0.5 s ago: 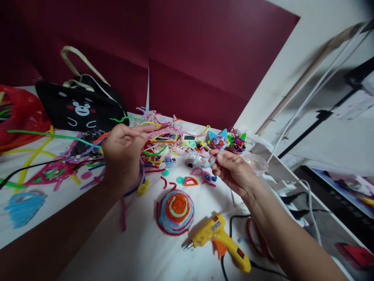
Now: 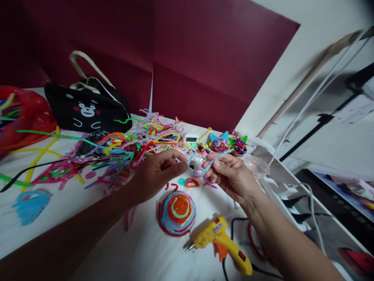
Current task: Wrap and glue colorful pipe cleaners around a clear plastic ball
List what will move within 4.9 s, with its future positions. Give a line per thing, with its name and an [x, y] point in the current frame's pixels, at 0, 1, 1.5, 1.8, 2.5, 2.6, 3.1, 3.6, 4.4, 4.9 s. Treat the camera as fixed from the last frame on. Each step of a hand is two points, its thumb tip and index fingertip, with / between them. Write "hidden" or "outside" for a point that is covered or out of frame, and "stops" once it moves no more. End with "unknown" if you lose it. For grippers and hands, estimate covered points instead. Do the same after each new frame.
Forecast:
light blue pipe cleaner: [207, 166] [190, 167] [195, 167] [200, 167] [208, 181] stops
pink pipe cleaner: [134, 209] [149, 200] [153, 197] [154, 194] [188, 188] [196, 178] [214, 189] [223, 193] outside outside
left hand: [187, 164]/[185, 164] [184, 167]/[182, 163] [183, 164]/[181, 161] [177, 167]/[181, 157] [191, 185]/[199, 184] [191, 179]/[192, 194] [193, 188]/[192, 199] [196, 196]/[190, 209] [164, 199]/[161, 193] [159, 197]/[159, 189]
right hand: [214, 163]/[209, 159] [203, 167]/[210, 175] [203, 168]/[207, 175] [207, 163]/[208, 169] [190, 175]/[195, 183] [202, 173]/[206, 179] [238, 189]/[239, 195] [266, 201]/[264, 205] [210, 226]/[206, 210] [169, 239]/[178, 195]

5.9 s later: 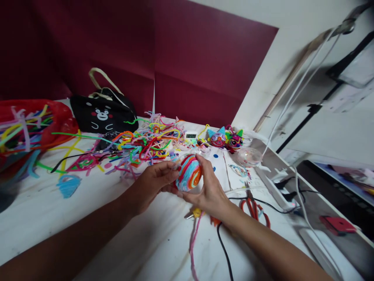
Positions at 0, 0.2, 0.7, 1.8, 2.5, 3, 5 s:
plastic ball wrapped in colorful pipe cleaners: [188, 173] [193, 167] [191, 166] [175, 163] [184, 172] [190, 183] [189, 182]
yellow hot glue gun: [202, 214] [202, 214] [215, 208] [221, 162] [238, 174] [241, 206] [229, 222]
left hand: [184, 172]/[183, 172] [190, 171]/[188, 168] [189, 168]/[185, 165] [173, 167]/[171, 164] [180, 178]/[178, 175] [185, 191]/[186, 187] [184, 193]/[184, 194]
right hand: [181, 193]/[196, 155] [199, 190]/[214, 155] [232, 218]/[229, 211] [233, 177]/[233, 162] [234, 190]/[242, 181] [226, 217]/[238, 204] [224, 226]/[218, 215]

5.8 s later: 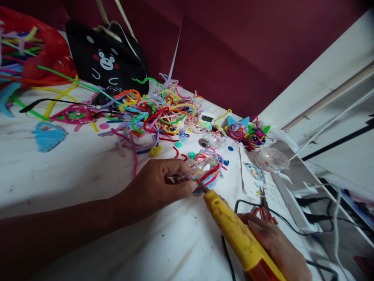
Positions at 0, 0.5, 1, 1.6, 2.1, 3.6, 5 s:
plastic ball wrapped in colorful pipe cleaners: [205, 172] [204, 172] [202, 174] [200, 175] [193, 168] [191, 165] [203, 185]
yellow hot glue gun: [246, 239] [245, 239] [273, 233] [288, 208] [284, 203] [229, 250] [228, 257]
left hand: [197, 185]/[194, 188] [196, 186]/[190, 189] [196, 183]/[188, 184] [195, 180]/[184, 180] [192, 165]/[182, 169] [192, 155]/[189, 157] [196, 180]/[192, 180]

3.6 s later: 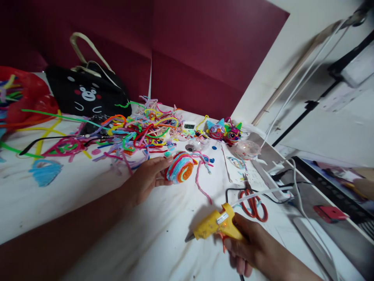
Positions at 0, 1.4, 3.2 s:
plastic ball wrapped in colorful pipe cleaners: [179, 168] [190, 180] [189, 170]
yellow hot glue gun: [219, 224] [212, 222] [248, 203]
left hand: [177, 160]/[177, 162] [182, 176]/[181, 178] [185, 180]/[188, 174]
right hand: [220, 238]/[224, 241] [204, 180]/[202, 170] [232, 212]/[236, 207]

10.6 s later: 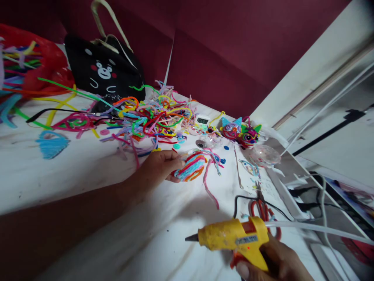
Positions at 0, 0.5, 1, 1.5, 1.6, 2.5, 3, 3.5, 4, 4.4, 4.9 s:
plastic ball wrapped in colorful pipe cleaners: [190, 167] [190, 166] [189, 164] [190, 164] [190, 164] [196, 168] [199, 172] [198, 175] [198, 173] [197, 173] [195, 177]
yellow hot glue gun: hidden hidden [223, 237] [211, 235] [209, 235] [203, 225] stops
left hand: [188, 163]/[181, 167] [189, 161]/[185, 165] [186, 156]/[187, 158] [187, 157]/[186, 162] [188, 159]/[187, 162] [196, 168]/[194, 168] [195, 175]/[196, 175] [194, 180]/[195, 182] [190, 182]/[189, 184] [187, 181]/[189, 182] [192, 179]/[192, 180]

